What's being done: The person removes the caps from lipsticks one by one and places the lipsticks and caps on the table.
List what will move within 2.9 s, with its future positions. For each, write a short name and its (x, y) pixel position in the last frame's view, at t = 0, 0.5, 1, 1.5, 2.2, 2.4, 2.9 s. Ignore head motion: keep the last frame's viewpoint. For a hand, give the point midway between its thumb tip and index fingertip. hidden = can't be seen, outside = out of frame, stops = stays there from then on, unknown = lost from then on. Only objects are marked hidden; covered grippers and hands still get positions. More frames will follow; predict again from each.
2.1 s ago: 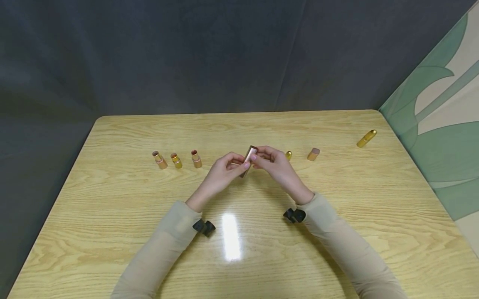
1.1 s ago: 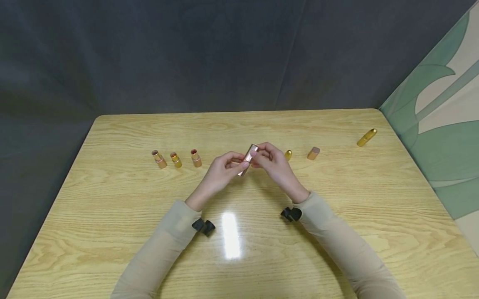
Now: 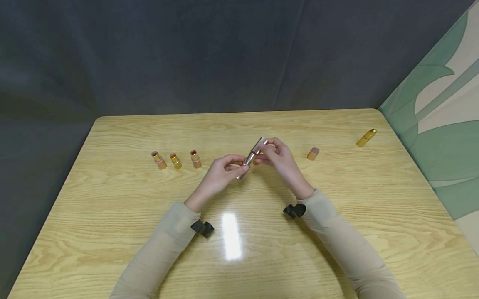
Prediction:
rose-gold lipstick body: (245, 167) (240, 162) (228, 157) (217, 152) (197, 145) (191, 144) (171, 142)
rose-gold square lipstick cap: (259, 145) (267, 141) (275, 137) (280, 137) (297, 132) (302, 132) (314, 132)
left hand: (253, 163) (246, 160) (235, 153) (224, 148) (203, 142) (196, 141) (177, 138)
right hand: (265, 145) (274, 139) (283, 135) (286, 133) (303, 129) (308, 128) (322, 129)

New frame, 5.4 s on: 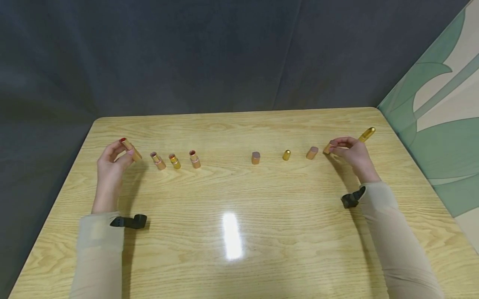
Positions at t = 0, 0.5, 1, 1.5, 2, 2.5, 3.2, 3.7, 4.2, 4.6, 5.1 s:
rose-gold lipstick body: (131, 149) (134, 151) (136, 153) (139, 155) (141, 157) stops
left hand: (136, 146) (138, 148) (139, 150) (143, 152) (145, 152) (146, 153) (149, 155) stops
right hand: (336, 146) (337, 147) (337, 148) (337, 148) (337, 149) (337, 149) (337, 149) (337, 149) (336, 148) (340, 141) (360, 130)

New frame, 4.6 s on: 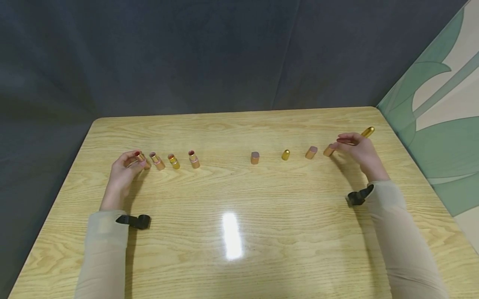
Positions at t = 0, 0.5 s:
right hand: (339, 141) (359, 130)

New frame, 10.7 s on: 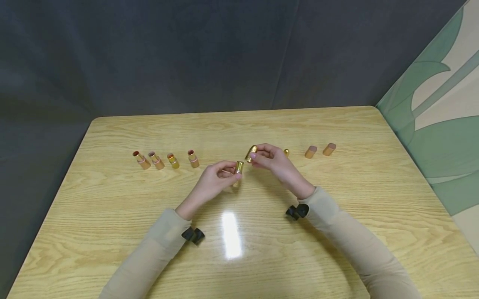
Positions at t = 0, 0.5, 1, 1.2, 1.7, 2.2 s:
gold lipstick body: (238, 174) (230, 169) (224, 166) (221, 163) (213, 158) (197, 150)
gold bullet-shaped lipstick cap: (251, 154) (256, 151) (259, 149) (262, 148) (269, 145) (280, 140)
left hand: (245, 170) (236, 166) (229, 163) (227, 161) (218, 156) (202, 148)
right hand: (256, 153) (261, 150) (265, 148) (268, 147) (275, 144) (284, 138)

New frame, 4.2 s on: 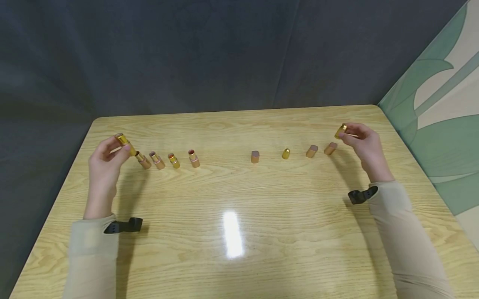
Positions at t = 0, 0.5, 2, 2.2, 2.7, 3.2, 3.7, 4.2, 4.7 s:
gold lipstick body: (126, 145) (117, 148) (116, 155) (117, 156) (121, 158) (126, 160) (131, 163) stops
gold bullet-shaped lipstick cap: (341, 131) (346, 135) (344, 147) stops
left hand: (133, 142) (124, 144) (120, 152) (120, 152) (124, 154) (129, 156) (136, 158) stops
right hand: (346, 130) (350, 134) (349, 146) stops

